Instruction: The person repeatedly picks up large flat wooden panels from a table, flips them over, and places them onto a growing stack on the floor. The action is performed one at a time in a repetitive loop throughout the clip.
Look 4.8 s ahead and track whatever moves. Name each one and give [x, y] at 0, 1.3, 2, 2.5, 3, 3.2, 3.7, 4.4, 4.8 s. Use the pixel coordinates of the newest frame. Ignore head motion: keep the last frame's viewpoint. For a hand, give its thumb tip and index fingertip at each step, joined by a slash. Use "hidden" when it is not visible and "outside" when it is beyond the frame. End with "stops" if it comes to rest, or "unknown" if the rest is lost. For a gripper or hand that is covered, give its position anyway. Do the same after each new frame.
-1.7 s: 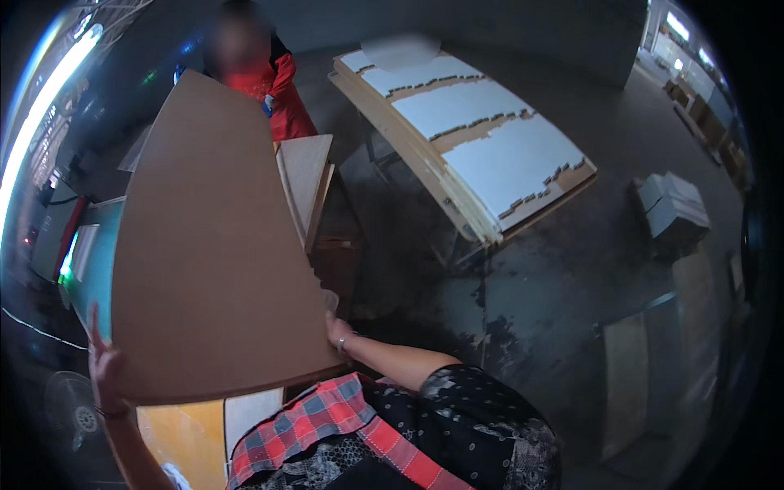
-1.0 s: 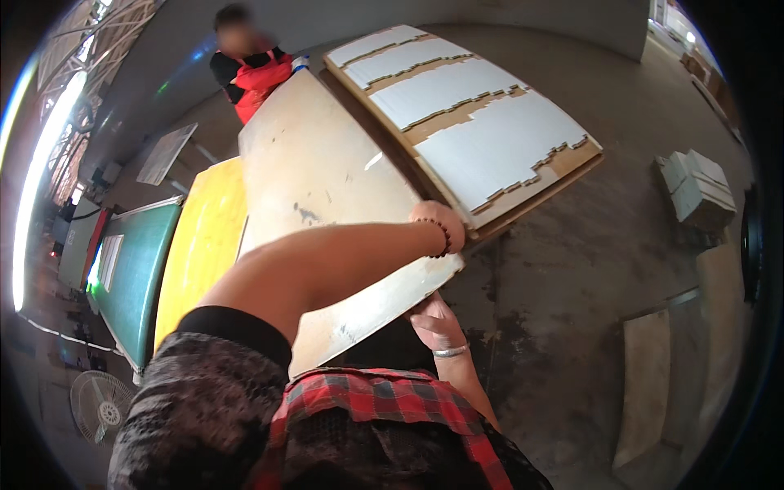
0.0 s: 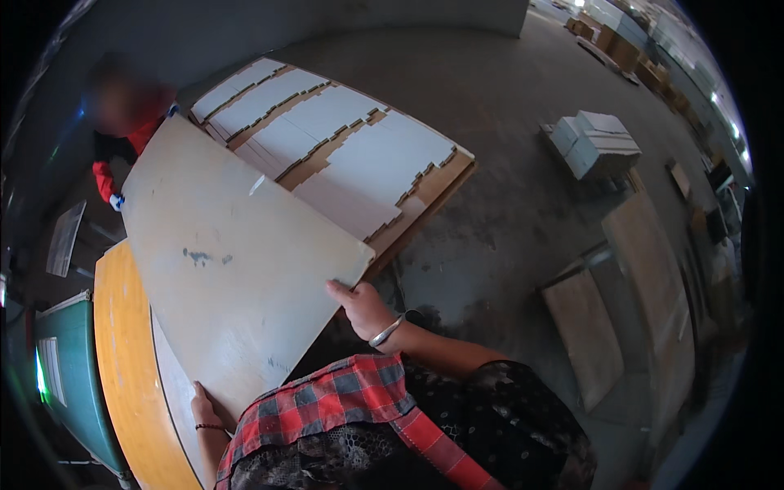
pale panel with dark stains: [227, 251] [307, 156] [197, 280] [183, 321] [169, 325] [162, 339] [129, 359] [98, 389] [87, 389]
left hand: [196, 377]/[212, 386] [299, 246]/[296, 253] [201, 393]/[210, 391] [205, 443]/[211, 441] [213, 437]/[223, 438] [197, 443]/[210, 447] [186, 466]/[197, 467] [159, 464]/[170, 467] [122, 446]/[129, 446]
right hand: [333, 283]/[326, 287] [434, 120]/[422, 132] [322, 250]/[310, 252] [269, 325]/[280, 328] [237, 280]/[252, 284] [239, 277]/[255, 282] [199, 280]/[207, 287] [112, 301]/[120, 308] [80, 321]/[88, 318]

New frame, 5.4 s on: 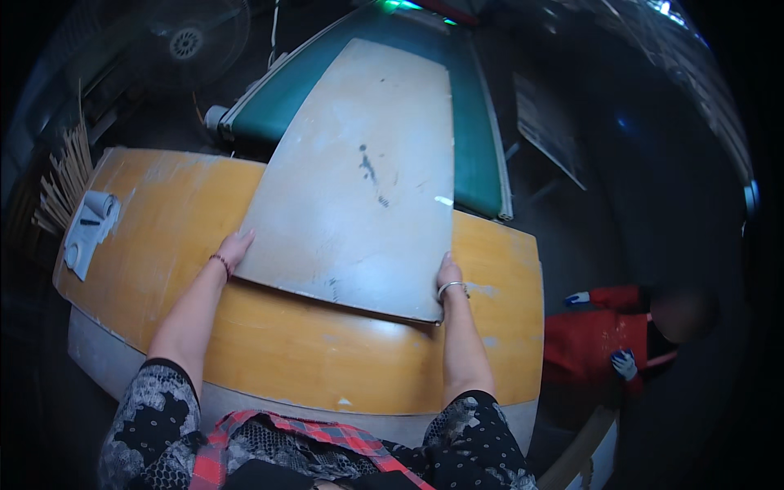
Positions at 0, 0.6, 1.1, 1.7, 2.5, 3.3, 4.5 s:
pale panel with dark stains: [365, 165] [344, 283] [318, 401] [408, 432] [402, 433] hidden hidden
tan panel with white streak: hidden hidden hidden hidden hidden outside [422, 462]
left hand: [255, 232]/[253, 236] [202, 399]/[203, 396] [168, 445]/[169, 438] [236, 439]/[239, 440] [200, 365]/[203, 367] outside [302, 451]/[288, 438]
right hand: [449, 253]/[440, 267] [408, 436]/[402, 434] outside outside outside outside outside

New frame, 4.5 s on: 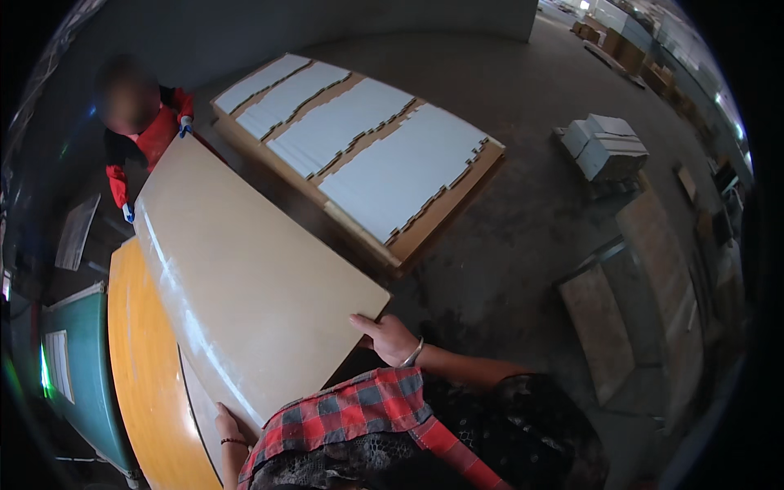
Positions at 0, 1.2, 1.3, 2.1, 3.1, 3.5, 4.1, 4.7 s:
tan panel with white streak: [251, 282] [353, 144] [349, 145] [306, 126] [204, 272] [205, 295] [157, 324] [114, 334]
left hand: [217, 399]/[233, 408] [348, 259]/[339, 256] [349, 258]/[339, 255] [313, 241]/[325, 243] [195, 432]/[207, 430] [198, 425]/[208, 423] [154, 428]/[157, 436] [147, 438]/[153, 445]
right hand: [359, 316]/[350, 314] [469, 146]/[460, 152] [469, 145]/[460, 151] [435, 67]/[429, 81] [302, 285]/[320, 268] [263, 261]/[276, 255] [249, 265]/[246, 276] [201, 262]/[199, 278]

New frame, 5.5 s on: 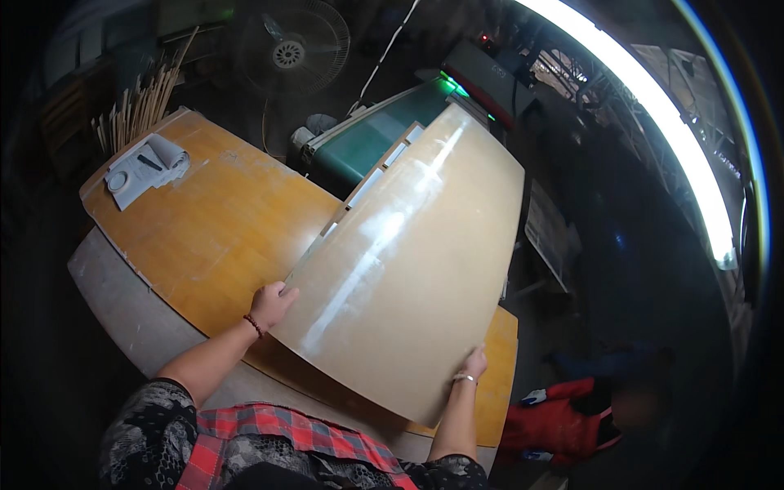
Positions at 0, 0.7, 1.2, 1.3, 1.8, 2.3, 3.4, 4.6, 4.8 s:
tan panel with white streak: [416, 257] [376, 282] [336, 345] [319, 361] [301, 441] [371, 453] [392, 428] hidden hidden
plain beige panel: [374, 181] hidden hidden hidden hidden hidden hidden outside outside
left hand: [296, 295]/[283, 300] [257, 315]/[252, 325] [187, 377]/[181, 376] [167, 386]/[160, 382] [145, 405]/[139, 397] [223, 393]/[217, 394] outside [278, 410]/[267, 393] [284, 406]/[270, 401]
right hand: [480, 345]/[470, 345] [422, 382]/[418, 390] [349, 475]/[346, 479] outside outside outside [272, 472]/[265, 457] outside outside

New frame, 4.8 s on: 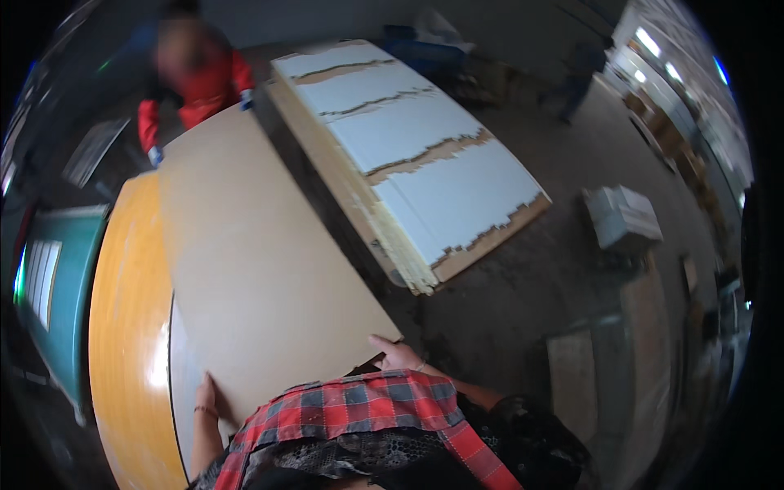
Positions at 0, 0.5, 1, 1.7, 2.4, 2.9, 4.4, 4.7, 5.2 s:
plain beige panel: [257, 257] [362, 199] [419, 170] [402, 210] [330, 226] [234, 263] [94, 289] [100, 301] [115, 307]
left hand: [208, 365]/[221, 375] [247, 318]/[262, 327] [356, 253]/[345, 272] [339, 289]/[339, 280] [272, 332]/[274, 334] [210, 358]/[217, 363] [124, 374]/[132, 380] [137, 377]/[143, 388] [165, 403]/[178, 404]
right hand: [376, 341]/[373, 333] [488, 240]/[476, 231] [548, 220]/[550, 233] [545, 191]/[524, 198] [470, 207]/[457, 205] [357, 249]/[363, 258] [139, 211]/[142, 219] [149, 234]/[154, 229] [172, 242]/[185, 246]

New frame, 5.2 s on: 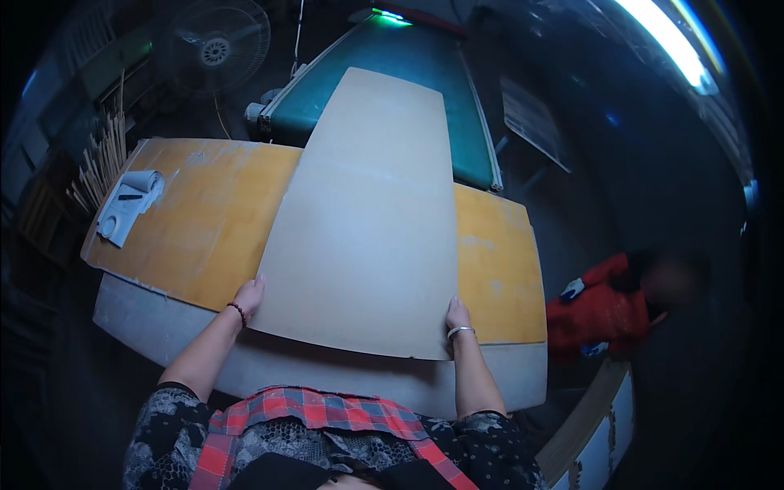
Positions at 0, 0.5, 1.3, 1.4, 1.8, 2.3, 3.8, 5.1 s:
plain beige panel: [374, 208] [316, 314] [367, 421] [376, 421] [414, 405] [436, 392] hidden hidden
left hand: [261, 276]/[264, 287] [200, 382]/[208, 393] [217, 429]/[219, 431] [229, 422]/[232, 424] [274, 374]/[279, 383] [324, 286]/[316, 294] [383, 470]/[400, 459] outside
right hand: [455, 295]/[449, 305] [386, 442]/[380, 444] outside outside outside [379, 483]/[366, 480] outside outside

